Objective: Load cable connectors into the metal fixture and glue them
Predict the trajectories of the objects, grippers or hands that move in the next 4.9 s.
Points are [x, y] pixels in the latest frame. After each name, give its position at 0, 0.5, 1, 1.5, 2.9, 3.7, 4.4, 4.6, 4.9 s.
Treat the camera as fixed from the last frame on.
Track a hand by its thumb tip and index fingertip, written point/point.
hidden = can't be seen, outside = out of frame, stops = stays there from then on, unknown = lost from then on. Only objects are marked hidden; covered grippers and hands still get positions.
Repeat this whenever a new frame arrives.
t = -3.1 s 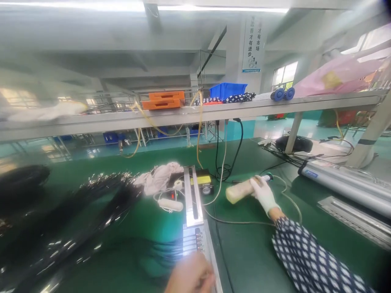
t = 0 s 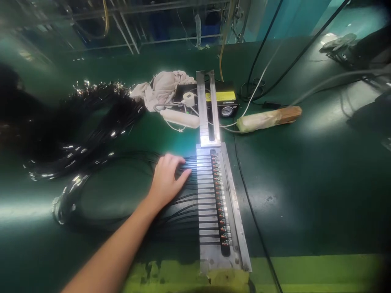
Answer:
glue syringe with white label: [299, 148] [266, 144] [259, 150] [262, 147] [283, 109] [179, 59] [241, 54] [263, 69] [283, 135]
crumpled white cloth: [161, 90] [161, 90] [161, 90] [161, 90] [161, 90] [151, 87] [156, 89] [158, 95] [158, 95]
left hand: [188, 169]/[186, 165] [197, 149]/[195, 146] [200, 155]/[198, 155] [201, 155]/[198, 155] [168, 136]/[172, 136] [146, 100]/[150, 101] [157, 102]/[155, 103] [157, 119]/[155, 117] [170, 150]/[176, 156]

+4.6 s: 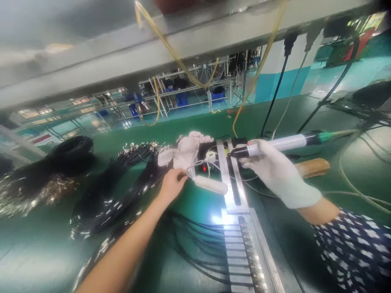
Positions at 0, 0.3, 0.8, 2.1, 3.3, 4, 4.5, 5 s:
glue syringe with white label: [278, 145] [322, 202] [322, 220] [332, 237] [315, 242] [316, 242] stops
left hand: [185, 173]/[184, 171] [200, 209]/[204, 214] [217, 237]/[217, 244] outside/[249, 251] outside/[244, 230] stops
right hand: [254, 140]/[252, 144] [284, 200]/[282, 195] [286, 220]/[287, 214] [279, 229]/[283, 219] [270, 237]/[271, 224] [272, 235]/[273, 225] [272, 237]/[274, 225] [271, 233]/[273, 223]

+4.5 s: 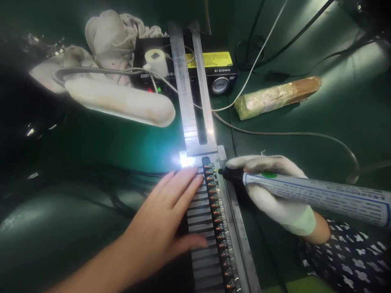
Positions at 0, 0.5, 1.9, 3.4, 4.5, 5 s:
glue syringe with white label: [309, 193] [307, 189] [316, 194] [322, 206] [322, 216] [324, 217]
right hand: [240, 185]/[247, 174] [238, 181]/[245, 170] [242, 186]/[249, 176] [246, 199]/[253, 187] [248, 209]/[254, 192] [250, 211]/[255, 194]

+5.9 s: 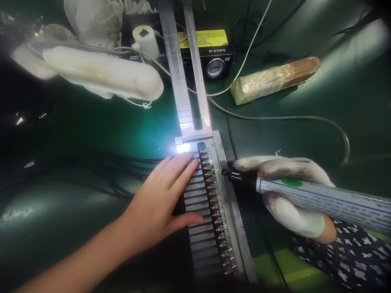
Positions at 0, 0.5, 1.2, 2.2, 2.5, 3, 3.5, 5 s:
glue syringe with white label: [321, 199] [308, 198] [309, 196] [312, 199] [318, 212] [314, 209] [313, 207] [318, 221]
right hand: [251, 196]/[258, 177] [242, 196]/[248, 181] [243, 195]/[249, 180] [246, 199]/[252, 182] [249, 207]/[254, 191] [248, 204]/[251, 190] [248, 204]/[251, 190] [250, 215]/[253, 200]

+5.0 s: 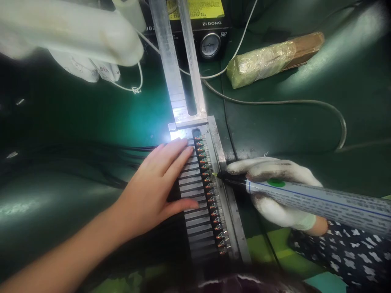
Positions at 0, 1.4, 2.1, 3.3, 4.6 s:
glue syringe with white label: [312, 199] [329, 221] [315, 214] [324, 232] [323, 228]
right hand: [244, 198]/[247, 182] [260, 213]/[261, 197] [248, 209]/[251, 195] [256, 220]/[256, 206] [255, 220]/[254, 206]

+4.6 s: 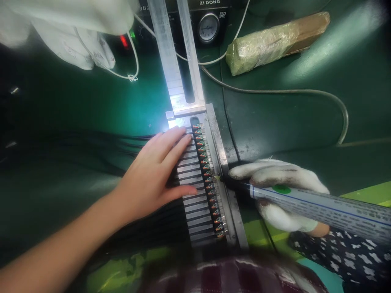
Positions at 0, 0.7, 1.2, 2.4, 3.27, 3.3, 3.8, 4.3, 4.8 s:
glue syringe with white label: [316, 206] [314, 203] [342, 230] [326, 225] [322, 221] [322, 221] [345, 245] [327, 236] [330, 240]
right hand: [250, 203]/[249, 188] [248, 199]/[250, 185] [263, 216]/[264, 199] [254, 211]/[253, 201] [250, 209]/[251, 197] [250, 209]/[251, 197] [267, 223]/[266, 213] [252, 219]/[253, 209] [257, 219]/[254, 212]

